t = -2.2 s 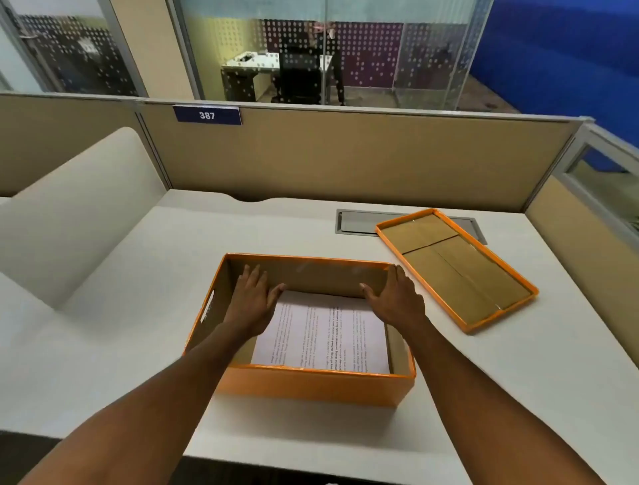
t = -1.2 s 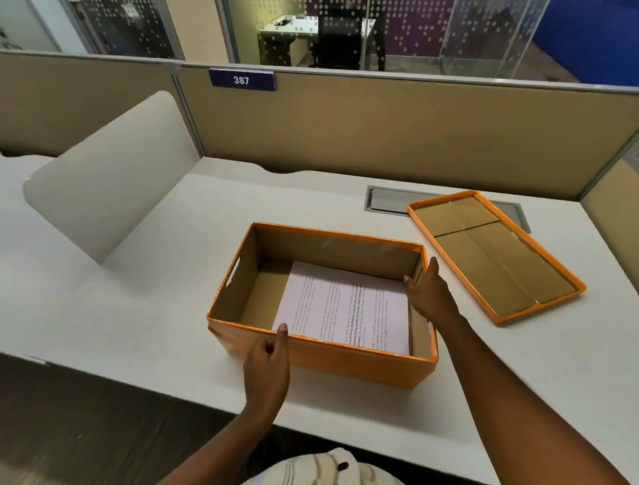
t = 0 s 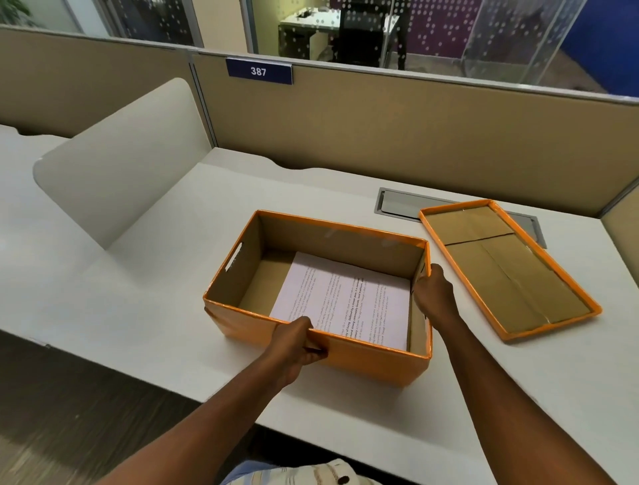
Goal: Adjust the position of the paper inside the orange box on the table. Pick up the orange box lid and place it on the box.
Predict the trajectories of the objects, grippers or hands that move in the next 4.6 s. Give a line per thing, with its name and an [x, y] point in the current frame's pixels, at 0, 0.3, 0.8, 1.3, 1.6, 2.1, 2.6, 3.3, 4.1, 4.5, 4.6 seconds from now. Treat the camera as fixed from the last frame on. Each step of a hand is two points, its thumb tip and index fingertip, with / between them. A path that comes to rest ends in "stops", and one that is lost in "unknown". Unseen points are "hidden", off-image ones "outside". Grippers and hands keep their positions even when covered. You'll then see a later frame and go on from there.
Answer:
orange cardboard box: [323, 296] [311, 279] [299, 247] [327, 240] [338, 256] [346, 290] [343, 306] stops
left hand: [312, 329]/[311, 318] [290, 303]/[294, 296] [264, 244]/[267, 249] [277, 213]/[279, 220] [279, 222]/[292, 231] [290, 252]/[301, 259] [290, 266]/[295, 267] [295, 267]/[288, 259] [493, 297]/[473, 312] [483, 285]/[474, 296] [481, 283]/[471, 293]
right hand: [420, 280]/[428, 271] [384, 240]/[416, 220] [364, 219]/[369, 230] [390, 246]/[394, 252] [396, 275]/[402, 273] [404, 328]/[412, 323] [400, 351]/[410, 345] [399, 326]/[410, 343] [508, 321]/[521, 331] [543, 279]/[562, 285] [552, 267]/[572, 272]

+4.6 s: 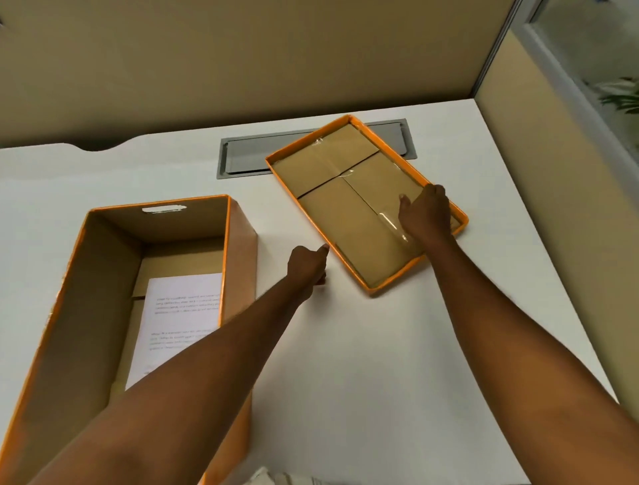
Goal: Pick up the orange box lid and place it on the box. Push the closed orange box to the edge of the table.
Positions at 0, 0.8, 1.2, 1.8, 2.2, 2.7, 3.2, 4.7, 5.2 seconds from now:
orange box lid: [365, 201] [361, 225] [347, 228] [330, 225] [229, 219] outside outside [115, 351] [135, 325]
left hand: [328, 244]/[322, 259] [309, 228]/[313, 246] [281, 228]/[284, 244] [228, 224]/[234, 243] [64, 184]/[89, 194] outside outside outside/[4, 336] outside/[29, 317]
right hand: [404, 194]/[430, 189] [430, 218]/[440, 215] [431, 240]/[438, 229] [420, 236]/[394, 233] [284, 222]/[272, 213] outside outside [137, 417]/[200, 372] [157, 375]/[210, 351]

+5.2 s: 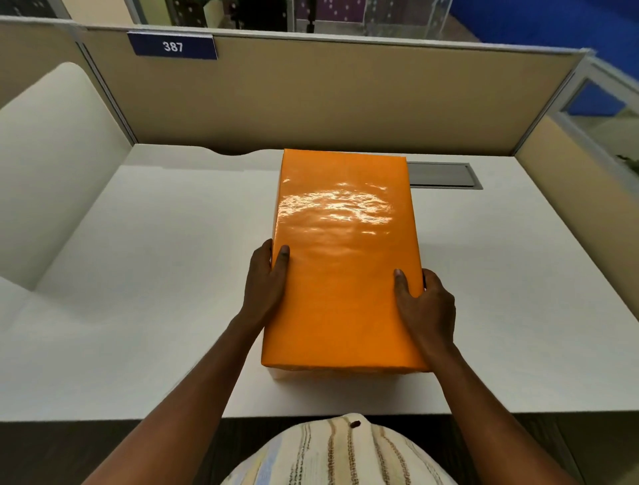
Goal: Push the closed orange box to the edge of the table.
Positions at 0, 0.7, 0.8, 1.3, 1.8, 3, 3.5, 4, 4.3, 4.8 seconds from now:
left hand: [283, 245]/[278, 238] [286, 248]/[288, 244] [286, 249]/[287, 244] [290, 250]/[275, 230] [294, 249]/[274, 228] [310, 183]/[290, 169] [308, 187]/[289, 171] [299, 175]/[271, 166] [280, 213]/[271, 211] [279, 260]/[274, 243]
right hand: [399, 271]/[412, 272] [393, 268]/[404, 272] [393, 268]/[405, 271] [389, 269]/[417, 259] [388, 269]/[414, 243] [361, 185]/[377, 173] [360, 187]/[377, 177] [375, 179]/[393, 166] [394, 223]/[403, 218] [396, 259]/[406, 254]

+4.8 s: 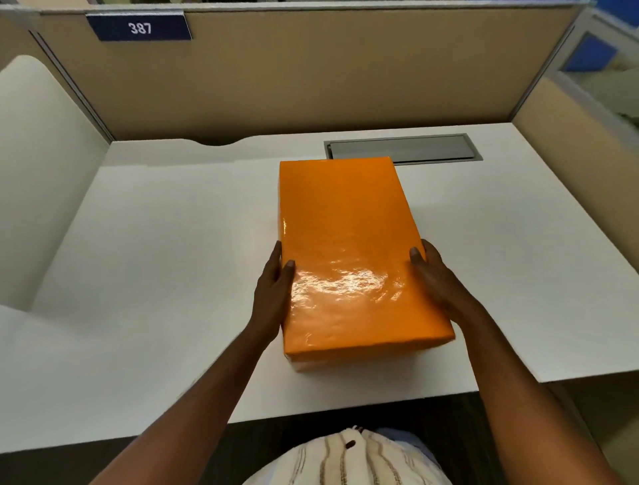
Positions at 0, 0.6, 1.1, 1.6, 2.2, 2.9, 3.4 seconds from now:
orange cardboard box: [354, 263] [358, 259] [349, 250] [232, 189] [125, 163] [116, 155] [103, 150]
orange box lid: [354, 250] [356, 249] [348, 239] [229, 170] [121, 144] [112, 137] [100, 135]
left hand: [290, 259]/[282, 241] [275, 280]/[282, 269] [267, 288]/[270, 269] [148, 220]/[150, 202] [37, 182]/[46, 174] [37, 173]/[36, 173] [50, 176]/[49, 171]
right hand: [412, 246]/[419, 239] [439, 262]/[438, 249] [432, 269]/[421, 249] [301, 202]/[302, 184] [181, 169]/[194, 157] [168, 159]/[177, 148] [154, 158]/[166, 149]

